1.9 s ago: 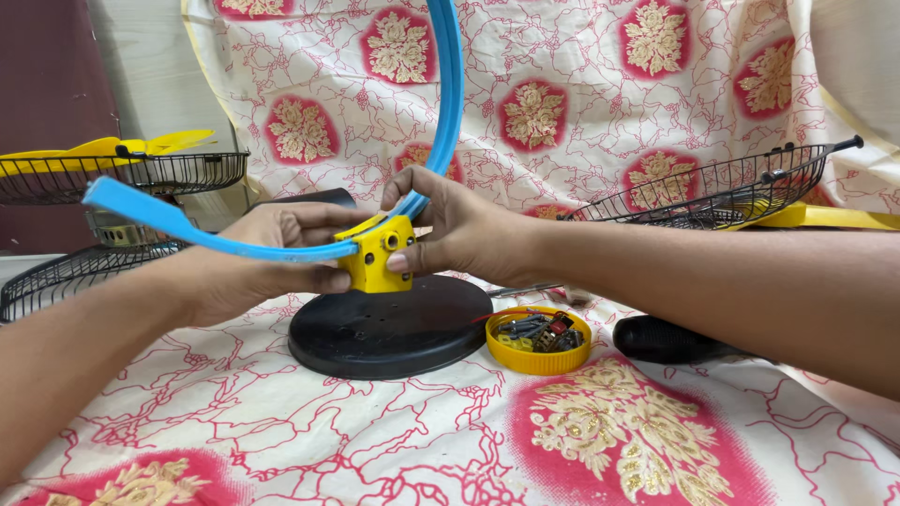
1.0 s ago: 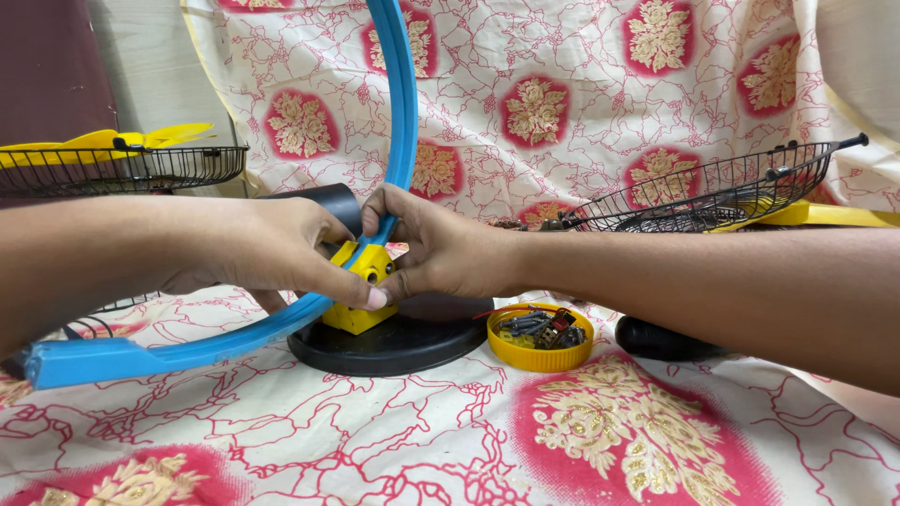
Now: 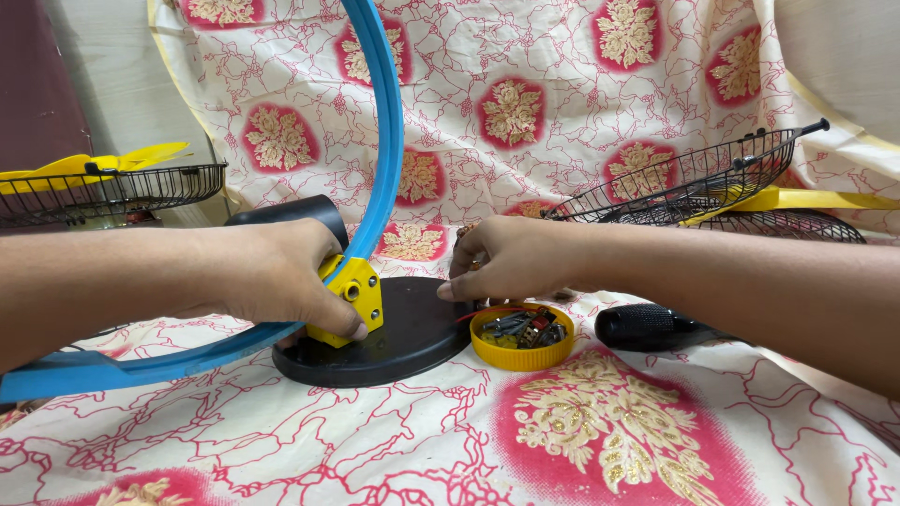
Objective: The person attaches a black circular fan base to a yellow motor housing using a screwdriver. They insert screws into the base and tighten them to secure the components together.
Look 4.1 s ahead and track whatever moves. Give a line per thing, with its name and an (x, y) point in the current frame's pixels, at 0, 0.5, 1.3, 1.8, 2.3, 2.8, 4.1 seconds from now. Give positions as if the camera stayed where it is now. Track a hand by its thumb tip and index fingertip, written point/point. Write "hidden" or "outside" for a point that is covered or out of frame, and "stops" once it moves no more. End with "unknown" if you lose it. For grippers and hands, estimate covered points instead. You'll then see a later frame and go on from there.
blue curved fan arm with yellow bracket: (352, 285) (351, 286) (328, 277) (305, 236) (81, 96) (142, 165) (153, 179)
black circular fan base: (380, 332) (378, 329) (374, 309) (371, 268) (351, 191) (347, 179) (328, 179)
left hand: (365, 337)/(338, 298) (368, 337)/(342, 301) (361, 321)/(334, 297) (325, 257)/(306, 260) (284, 133)/(312, 140) (298, 128)/(342, 136) (275, 148)/(336, 151)
right hand: (438, 302)/(466, 291) (431, 288)/(454, 294) (437, 231)/(433, 240) (435, 233)/(418, 220) (436, 173)/(449, 212) (433, 191)/(433, 224) (430, 167)/(425, 201)

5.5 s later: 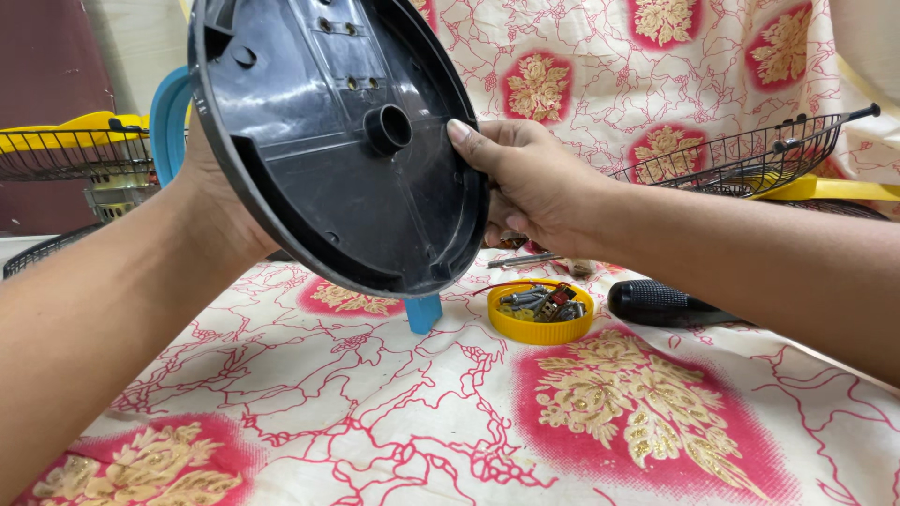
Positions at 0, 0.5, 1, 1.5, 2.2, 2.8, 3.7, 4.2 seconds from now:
blue curved fan arm with yellow bracket: (169, 119) (170, 106) (209, 251) (196, 234) (192, 210) (406, 316) (393, 310) (214, 150)
black circular fan base: (345, 134) (359, 132) (360, 139) (355, 139) (335, 141) (311, 140) (295, 127) (402, 77)
left hand: (263, 29)/(361, 62) outside/(374, 29) (311, 8)/(373, 54) outside/(289, 3) (298, 71)/(310, 53) (274, 61)/(269, 60) (258, 43)/(257, 40) (334, 25)/(338, 7)
right hand: (460, 128)/(450, 165) (461, 124)/(448, 164) (460, 134)/(444, 165) (459, 131)/(446, 165) (449, 129)/(436, 166) (434, 126)/(427, 165) (437, 122)/(425, 146) (533, 65)/(498, 88)

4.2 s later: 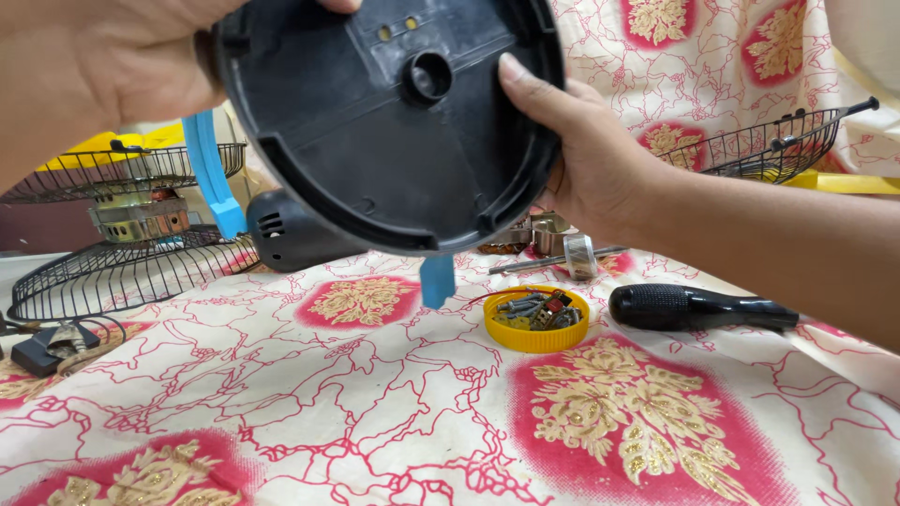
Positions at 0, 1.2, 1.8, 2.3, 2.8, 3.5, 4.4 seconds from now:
blue curved fan arm with yellow bracket: (208, 169) (454, 282) (455, 286) (453, 283) (449, 285) stops
black circular fan base: (394, 91) (372, 159) (358, 178) (347, 180) (349, 177) (353, 176) (347, 183)
left hand: (324, 43)/(329, 24) (334, 129)/(364, 117) (314, 139)/(328, 135) (317, 139)/(324, 120) (314, 144)/(320, 117) (311, 148)/(311, 126) (302, 157)/(301, 129)
right hand: (523, 76)/(490, 98) (453, 141)/(441, 105) (431, 151)/(417, 123) (414, 149)/(406, 123) (413, 142)/(407, 111) (417, 143)/(416, 111) (411, 145)/(401, 116)

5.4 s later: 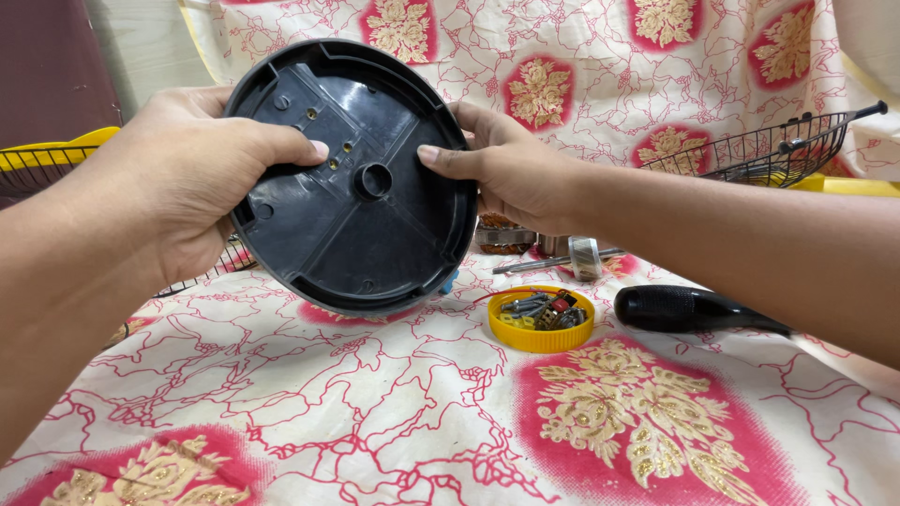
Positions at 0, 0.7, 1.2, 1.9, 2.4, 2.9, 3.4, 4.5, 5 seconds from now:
blue curved fan arm with yellow bracket: (449, 282) (449, 282) (448, 284) (448, 283) (450, 280) (451, 278) (449, 287) hidden (272, 138)
black circular fan base: (350, 179) (352, 174) (353, 178) (349, 182) (349, 182) (347, 182) (352, 186) (372, 178) (411, 175)
left hand: (311, 146)/(310, 128) (310, 151)/(304, 121) (309, 154)/(310, 129) (307, 153)/(308, 130) (306, 151)/(305, 129) (305, 152)/(304, 130) (310, 162)/(308, 128) (334, 155)/(330, 126) (377, 173)/(377, 143)
right hand: (425, 151)/(420, 128) (420, 151)/(419, 109) (418, 154)/(413, 114) (418, 162)/(412, 123) (416, 165)/(406, 129) (418, 166)/(409, 128) (421, 166)/(408, 130) (512, 204)/(504, 186) (574, 315)/(554, 308)

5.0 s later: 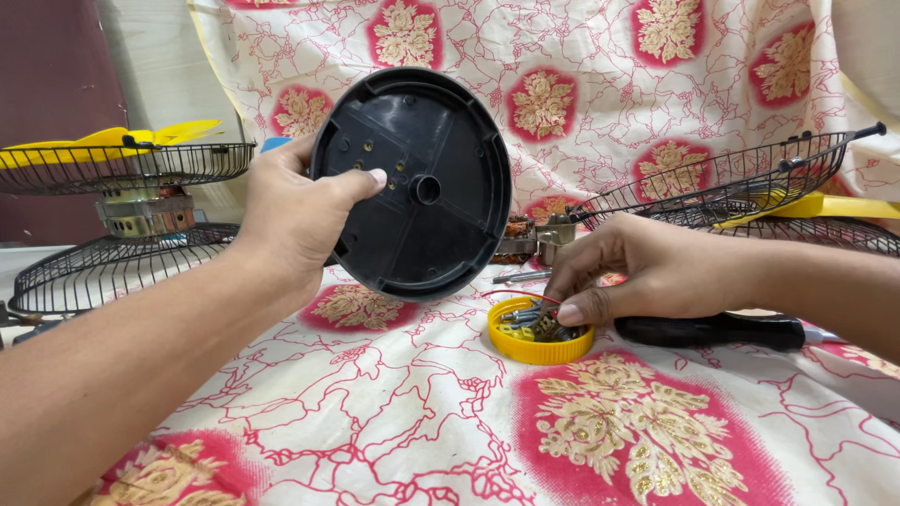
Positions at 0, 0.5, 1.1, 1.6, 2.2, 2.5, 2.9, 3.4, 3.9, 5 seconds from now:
blue curved fan arm with yellow bracket: (276, 145) (277, 165) (283, 166) (283, 166) (282, 164) (296, 126) (297, 102) (291, 93) (282, 91) hidden
black circular fan base: (411, 184) (406, 200) (413, 208) (411, 208) (410, 202) (420, 196) (423, 207) (425, 204) (424, 192) (389, 165)
small switch with red wire: (554, 320) (550, 288) (552, 262) (542, 272) hidden hidden hidden hidden hidden (561, 292)
silver screw: hidden hidden hidden hidden hidden hidden hidden (537, 295) (514, 287) (383, 171)
left hand: (378, 182)/(378, 152) (374, 198)/(372, 172) (379, 205)/(381, 176) (379, 205)/(381, 176) (377, 200)/(378, 168) (388, 198)/(386, 149) (395, 207)/(389, 147) (395, 208)/(382, 143) (394, 196)/(388, 135) (361, 177)/(343, 143)
right hand: (566, 325)/(547, 317) (569, 286)/(553, 281) (564, 269)/(556, 256) (569, 300)/(553, 293) (563, 323)/(551, 315) (563, 329)/(548, 312) (548, 324)/(548, 309) (549, 316)/(557, 299) (539, 300)/(530, 285) (403, 176)/(402, 163)

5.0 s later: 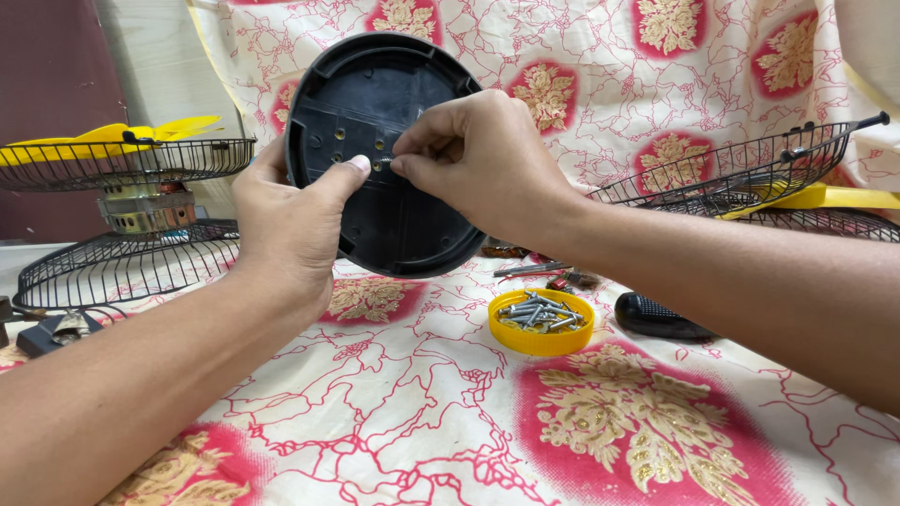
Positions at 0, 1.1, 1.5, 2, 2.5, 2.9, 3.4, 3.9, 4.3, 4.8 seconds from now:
black circular fan base: (390, 156) (398, 172) (401, 173) (402, 174) (395, 174) (395, 174) (400, 179) (400, 184) (396, 188) (403, 190)
silver screw: (384, 162) (388, 179) (384, 176) (386, 177) (389, 179) (389, 180) (394, 185) (395, 192) (390, 192) (397, 195)
left hand: (362, 167)/(344, 133) (376, 176)/(360, 134) (379, 176)/(366, 139) (382, 172)/(366, 137) (377, 174)/(361, 140) (376, 176)/(359, 136) (377, 182)/(351, 123) (378, 185)/(353, 130) (377, 185)/(350, 128) (383, 186)/(366, 137)
right hand: (404, 167)/(403, 153) (401, 179)/(406, 168) (393, 174)/(411, 171) (386, 166)/(430, 197) (400, 180)/(393, 172) (405, 176)/(396, 176) (396, 166)/(407, 203) (402, 175)/(410, 190) (401, 190)/(401, 190) (400, 178)/(411, 214)

